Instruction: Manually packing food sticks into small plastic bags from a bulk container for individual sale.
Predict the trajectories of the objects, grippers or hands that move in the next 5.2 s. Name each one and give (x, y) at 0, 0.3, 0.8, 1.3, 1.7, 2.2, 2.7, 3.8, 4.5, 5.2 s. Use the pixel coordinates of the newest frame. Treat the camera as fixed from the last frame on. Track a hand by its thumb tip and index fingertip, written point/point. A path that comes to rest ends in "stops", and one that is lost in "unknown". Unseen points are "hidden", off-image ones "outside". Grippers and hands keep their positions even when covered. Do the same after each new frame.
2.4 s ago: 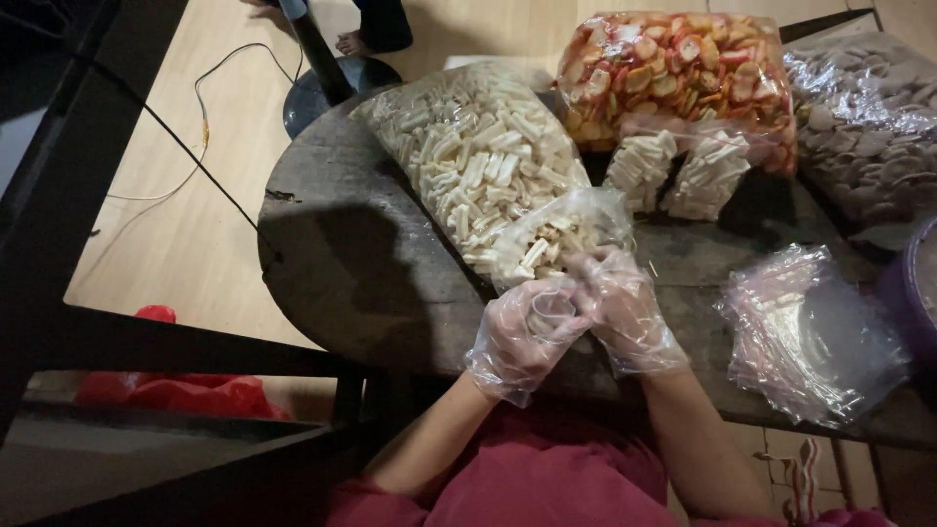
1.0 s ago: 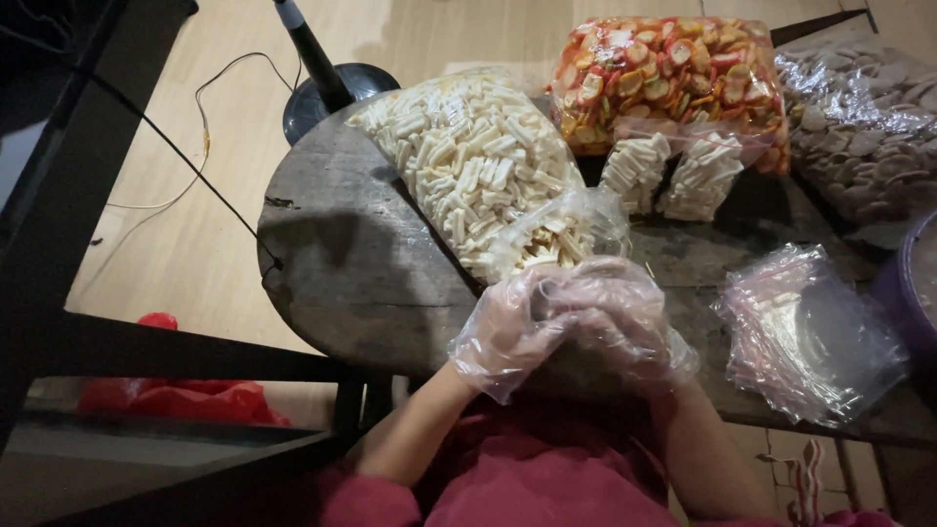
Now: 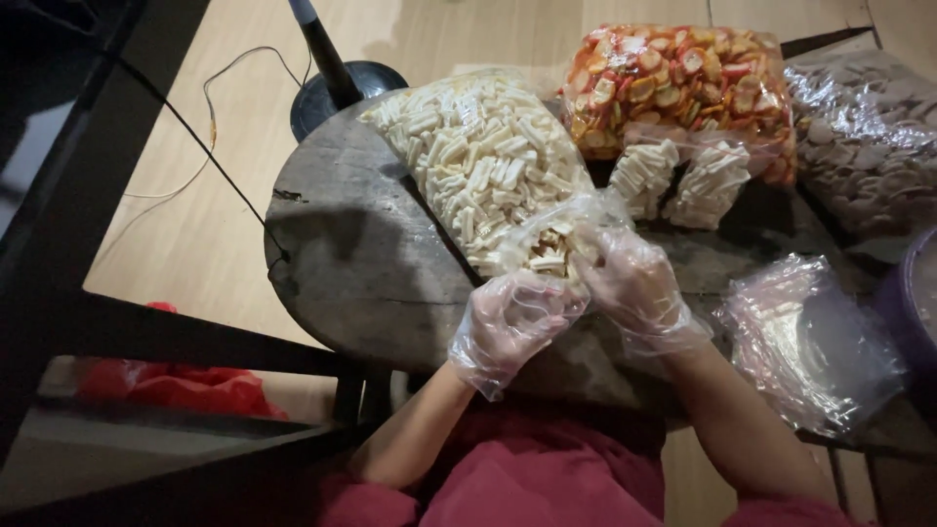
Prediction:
bunch of white food sticks: hidden hidden hidden (585, 272) (573, 290) (550, 303) hidden hidden hidden hidden
right hand: (561, 258)/(569, 239) (565, 255)/(581, 236) (559, 265)/(568, 247) (599, 285)/(609, 262) (588, 300)/(593, 284) (566, 320)/(571, 302) (561, 335)/(569, 332) (553, 291)/(560, 257) (569, 277)/(571, 250) (570, 314)/(572, 294)

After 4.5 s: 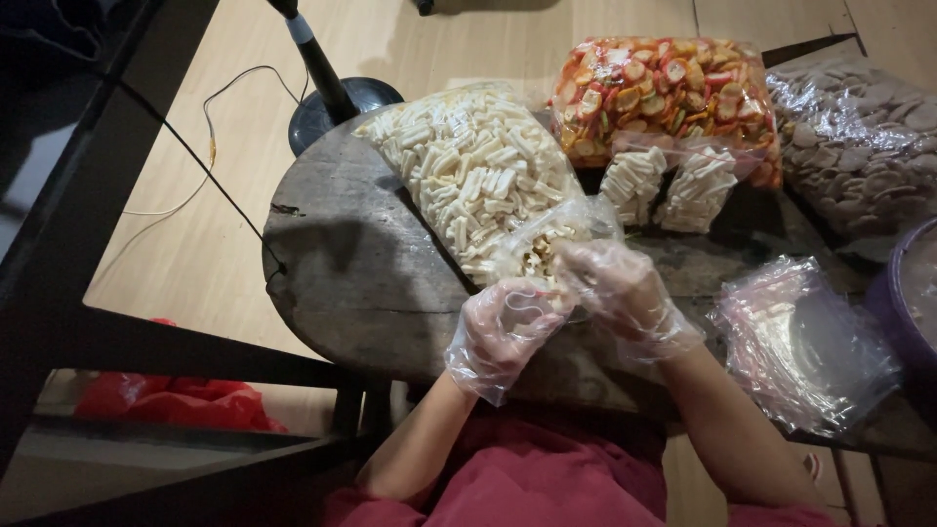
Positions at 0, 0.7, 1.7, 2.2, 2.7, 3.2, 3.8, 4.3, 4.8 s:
small clear plastic bag: (526, 309) (536, 310) (520, 310) (524, 310) (539, 316) (538, 316) (537, 317) (535, 315) (543, 317)
left hand: (572, 312)/(543, 293) (567, 314)/(546, 296) (567, 304)/(539, 283) (561, 313)/(543, 291) (580, 320)/(565, 288) (578, 321)/(561, 291) (571, 318)/(553, 289) (576, 323)/(552, 294) (585, 324)/(560, 291)
right hand: (563, 282)/(564, 256) (563, 319)/(564, 299) (555, 315)/(544, 294) (562, 323)/(561, 317) (618, 304)/(574, 276) (554, 290)/(531, 264) (563, 298)/(546, 282) (555, 292)/(547, 281) (584, 287)/(598, 262)

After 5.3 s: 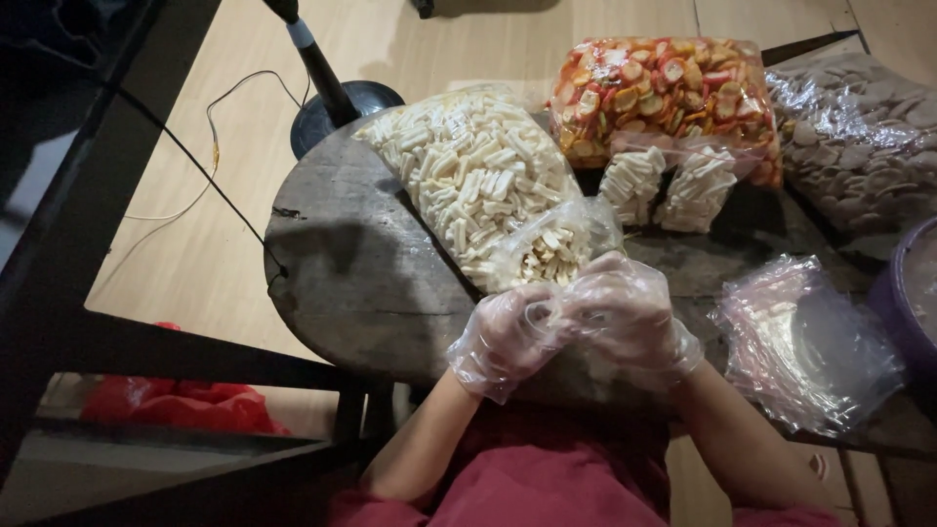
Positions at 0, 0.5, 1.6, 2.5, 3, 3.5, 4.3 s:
bunch of white food sticks: hidden hidden hidden hidden (589, 266) (568, 300) hidden
right hand: (557, 326)/(567, 313) (554, 326)/(556, 323) (561, 295)/(551, 275) (555, 300)/(544, 284) (598, 276)/(607, 277) (570, 312)/(589, 294) (562, 315)/(551, 310)

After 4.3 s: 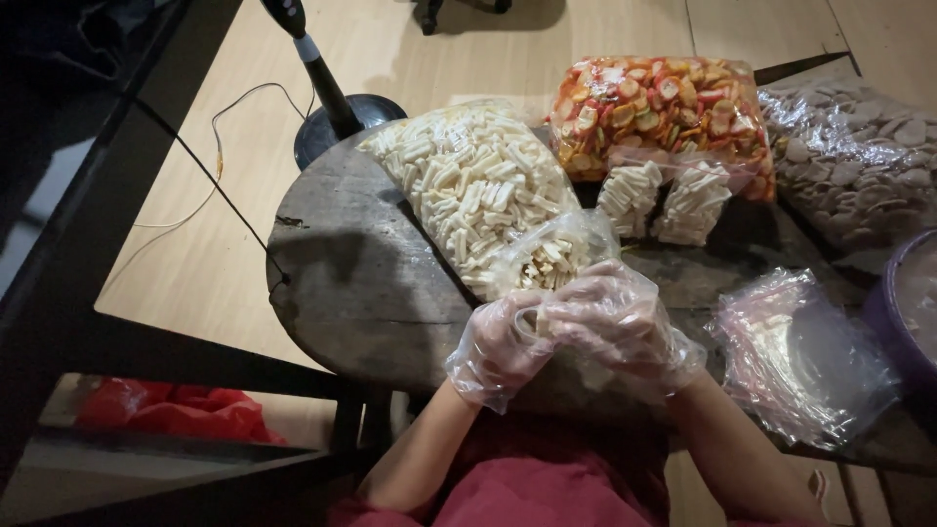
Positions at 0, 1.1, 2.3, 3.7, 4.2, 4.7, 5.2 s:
right hand: (561, 325)/(550, 320) (594, 291)/(600, 294) (564, 323)/(572, 303) (544, 323)/(537, 292) (541, 338)/(527, 305) (541, 330)/(530, 304) (552, 306)/(550, 285)

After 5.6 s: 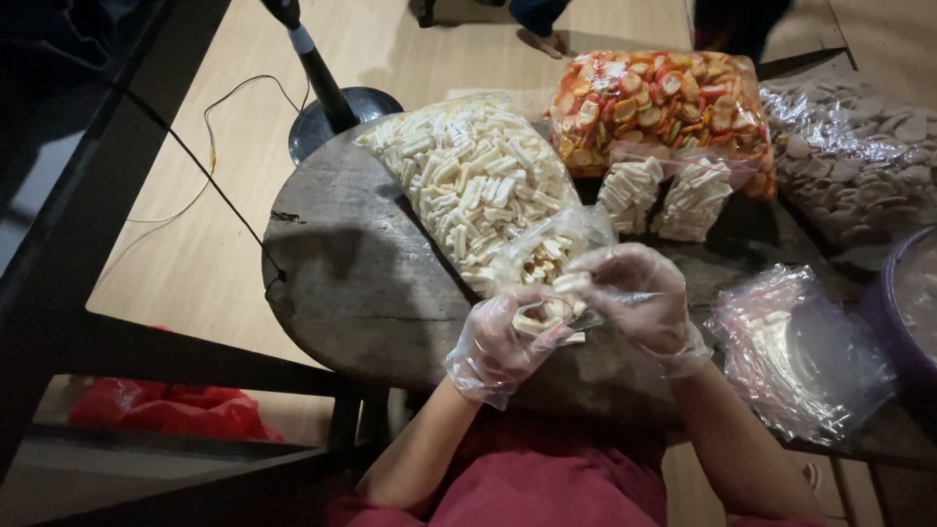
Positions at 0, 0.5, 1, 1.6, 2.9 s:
small clear plastic bag: (540, 321) (542, 322) (541, 327) (558, 326) (625, 364)
bunch of white food sticks: (572, 283) (545, 315) (545, 322) hidden hidden
left hand: (573, 326)/(546, 295) (568, 321)/(555, 300) (573, 329)/(553, 306) (574, 349)/(573, 300) (633, 357)/(638, 321)
right hand: (566, 286)/(587, 269) (555, 324)/(564, 305) (568, 335)/(553, 328) (569, 356)/(568, 341) (600, 366)/(615, 261)

